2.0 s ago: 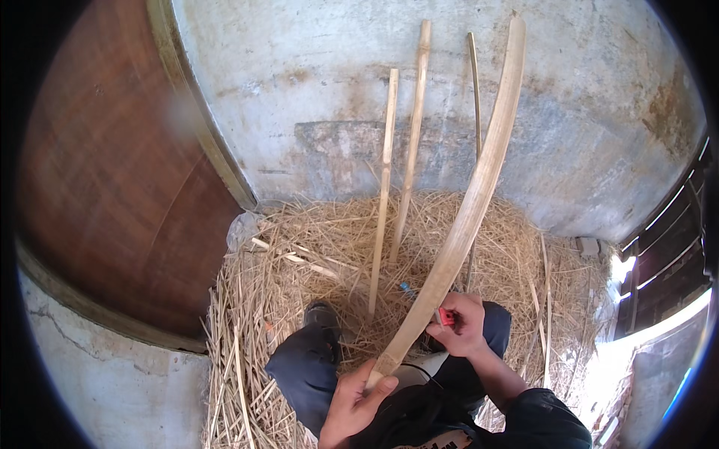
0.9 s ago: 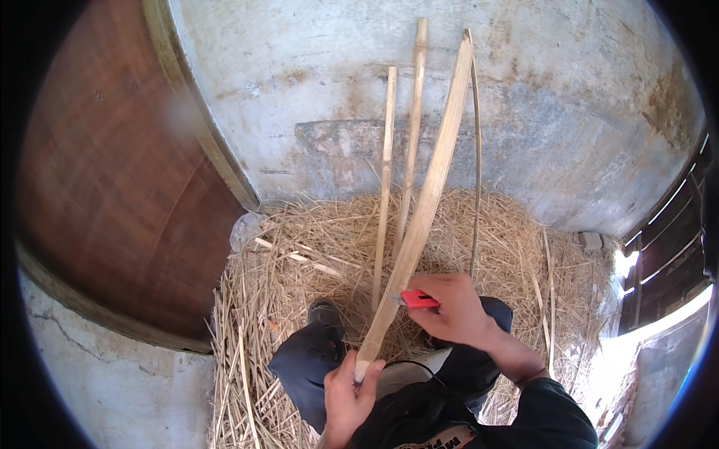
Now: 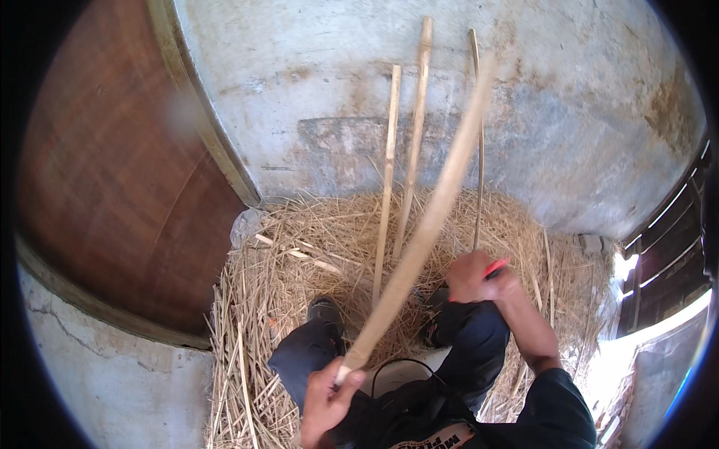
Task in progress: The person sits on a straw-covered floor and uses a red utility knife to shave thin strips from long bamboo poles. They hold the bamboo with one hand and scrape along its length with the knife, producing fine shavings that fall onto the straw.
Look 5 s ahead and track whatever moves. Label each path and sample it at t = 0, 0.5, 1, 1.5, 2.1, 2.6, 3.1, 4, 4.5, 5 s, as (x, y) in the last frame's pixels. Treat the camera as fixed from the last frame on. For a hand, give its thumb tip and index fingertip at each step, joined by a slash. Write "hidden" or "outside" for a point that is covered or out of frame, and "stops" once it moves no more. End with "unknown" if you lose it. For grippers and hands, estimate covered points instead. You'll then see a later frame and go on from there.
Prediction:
long flat bamboo slat: (429, 229) (407, 228) (418, 233) (417, 216) (265, 226) (344, 197) (406, 193) (404, 190) (409, 195) (412, 204)
red utility knife: (494, 267) (517, 218) (445, 258) (449, 262) (553, 189) (473, 226) (406, 329) (387, 339) (390, 338) (394, 337)
left hand: (363, 372)/(358, 366) (347, 373)/(337, 378) (357, 372)/(335, 372) (413, 364)/(381, 337) (286, 361)/(278, 351) (335, 356)/(344, 344) (372, 358)/(382, 347) (372, 348)/(371, 342) (378, 348)/(375, 347) (379, 352)/(377, 351)
right hand: (486, 294)/(486, 291) (499, 229)/(485, 232) (426, 261)/(423, 255) (430, 273)/(420, 257) (523, 195)/(513, 191) (466, 232)/(465, 221) (400, 341)/(403, 315) (384, 351)/(390, 324) (388, 348)/(395, 324) (392, 345)/(400, 321)

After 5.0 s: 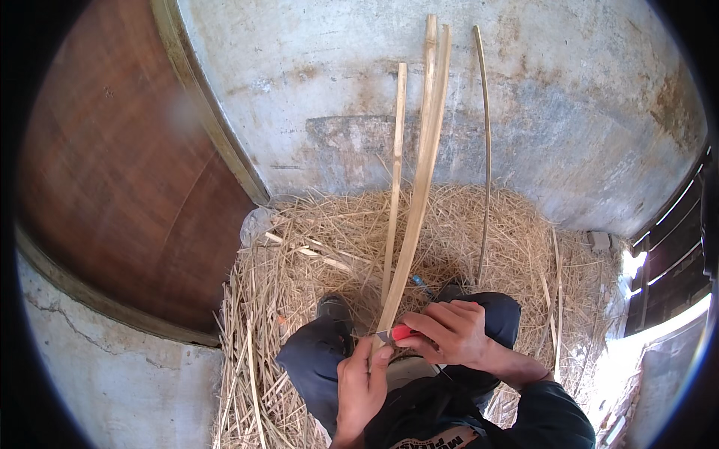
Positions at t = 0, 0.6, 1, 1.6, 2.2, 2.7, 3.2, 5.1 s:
long flat bamboo slat: (420, 200) (425, 217) (426, 235) (428, 267) (401, 228) (435, 203) (436, 202) (439, 276)
red utility knife: (401, 332) (415, 311) (437, 268) (483, 163) (473, 215) (419, 324) (410, 331) (511, 176)
left hand: (386, 347)/(385, 346) (388, 357)/(385, 357) (384, 373)/(387, 368) (381, 389)/(383, 388) (375, 353)/(373, 351) (402, 342)/(388, 329) (397, 337)/(386, 327) (390, 390)/(382, 383)
right hand: (399, 340)/(408, 316) (414, 316)/(425, 294) (431, 276)/(441, 257) (475, 161)/(477, 158) (462, 221)/(465, 210) (411, 339)/(420, 313) (404, 343)/(413, 319) (508, 181)/(506, 181)

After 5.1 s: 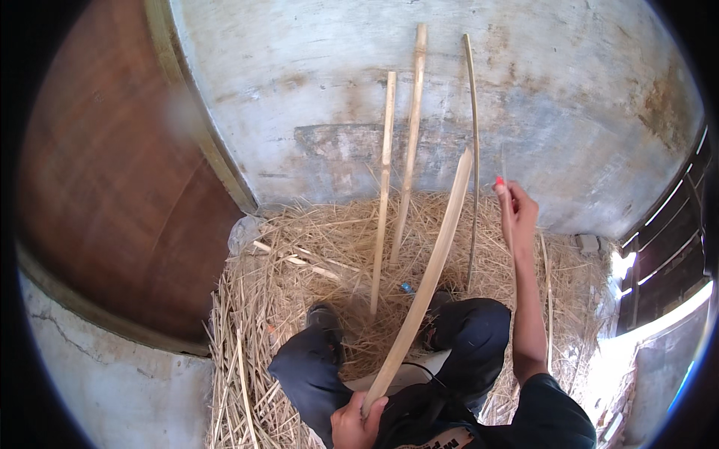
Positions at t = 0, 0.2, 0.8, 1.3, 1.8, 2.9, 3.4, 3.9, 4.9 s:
long flat bamboo slat: (429, 284) (388, 270) (411, 203) (412, 200) (405, 198) (440, 247) (421, 206) stops
red utility knife: (500, 183) (485, 191) (405, 334) (394, 343) (389, 339) (506, 220) (403, 347) stops
left hand: (384, 397)/(376, 390) (364, 386)/(357, 383) (392, 350)/(384, 340) (404, 359)/(385, 336) (396, 346)/(381, 335) (393, 377)/(389, 381) (401, 360)/(383, 347) (404, 354)/(384, 342) (387, 352)/(386, 345)
right hand: (497, 188)/(495, 188) (482, 193)/(483, 192) (397, 347)/(403, 321) (392, 354)/(396, 328) (390, 347)/(394, 325) (499, 223)/(496, 220) (396, 358)/(402, 331) (393, 360)/(398, 333) (394, 349)/(406, 329)

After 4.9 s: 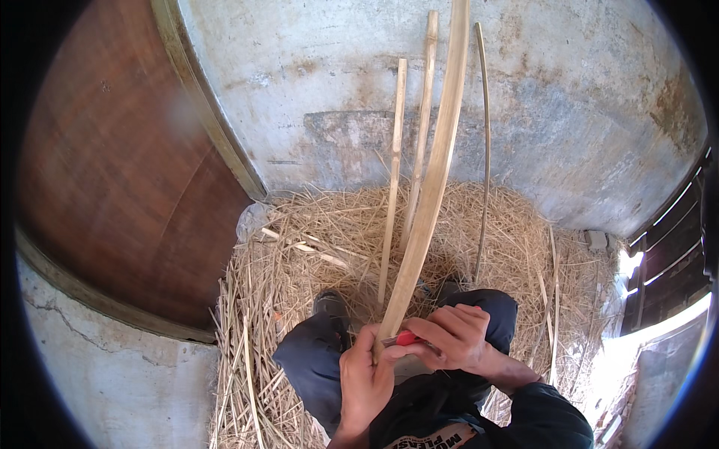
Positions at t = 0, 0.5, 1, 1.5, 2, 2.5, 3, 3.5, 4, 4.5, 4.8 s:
long flat bamboo slat: (431, 196) (417, 203) (442, 194) (439, 193) (440, 196) (443, 199) (446, 207) (436, 245) (419, 274) (358, 223) (392, 219)
red utility knife: (407, 338) (468, 287) (412, 336) (410, 335) (411, 335) (413, 336) (434, 306) (470, 219) (487, 111) (462, 197) (500, 269)
left hand: (394, 342)/(393, 335) (389, 354)/(379, 349) (420, 352)/(391, 333) (404, 340)/(388, 331) (394, 342)/(387, 335) (396, 343)/(388, 338) (405, 351)/(389, 347) (389, 374)/(384, 371) (372, 396)/(370, 396) (345, 359)/(345, 357) (358, 362)/(357, 358)
right hand: (401, 339)/(413, 319) (450, 292)/(459, 274) (405, 348)/(409, 322) (404, 346)/(412, 320) (402, 344)/(413, 319) (404, 344)/(413, 318) (421, 310)/(437, 292) (459, 222)/(464, 208) (481, 112)/(483, 118) (462, 204)/(471, 198) (496, 280)/(503, 274)

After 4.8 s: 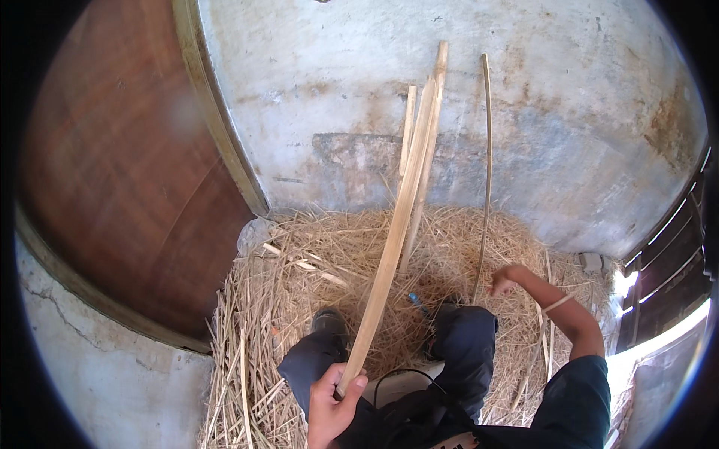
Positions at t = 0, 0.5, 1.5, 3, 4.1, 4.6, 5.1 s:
long flat bamboo slat: (395, 240) (408, 236) (452, 214) (442, 199) (442, 223) (402, 255) (356, 263)
red utility knife: (493, 291) (502, 312) (519, 355) (416, 335) (457, 254) (440, 169) (436, 139)
left hand: (361, 375)/(359, 372) (372, 363)/(370, 359) (395, 350)/(399, 331) (392, 350)/(393, 343) (391, 364)/(396, 364) (366, 390)/(374, 390) (336, 391)/(352, 395)
right hand: (490, 301)/(496, 295) (507, 421)/(508, 426) (527, 335)/(515, 345) (408, 349)/(417, 322) (446, 258)/(455, 242) (434, 170)/(439, 167) (433, 143)/(436, 146)

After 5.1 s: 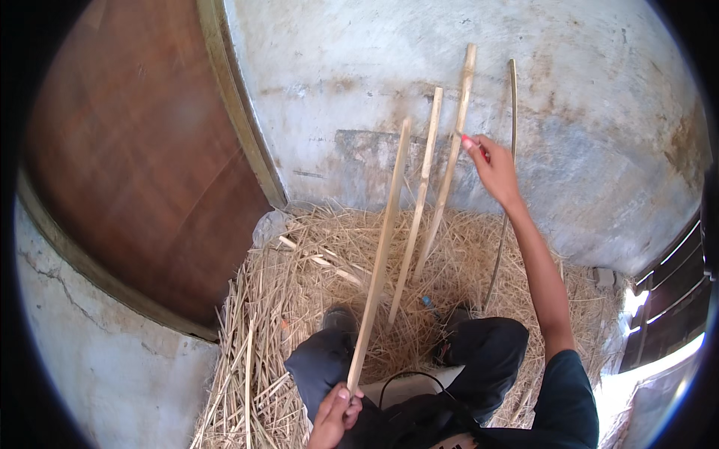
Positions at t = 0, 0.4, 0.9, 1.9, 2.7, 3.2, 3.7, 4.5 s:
long flat bamboo slat: (381, 260) (430, 204) (447, 209) (450, 252) (402, 260) (448, 228) (452, 214) (468, 207)
red utility knife: (471, 143) (413, 332) (421, 336) (488, 215) (487, 169) (474, 221) (486, 229) (439, 329)
left hand: (345, 387)/(360, 392) (379, 351)/(387, 348) (399, 349)/(397, 341) (390, 388)/(391, 380) (361, 381)/(359, 380) (402, 351)/(392, 335) (392, 357)/(400, 358) (395, 357)/(409, 364)
right hand: (468, 146)/(470, 149) (409, 341)/(418, 317) (414, 347)/(428, 324) (474, 220)/(479, 211) (480, 167)/(484, 166) (447, 226)/(441, 227) (472, 239)/(465, 226) (427, 341)/(439, 314)

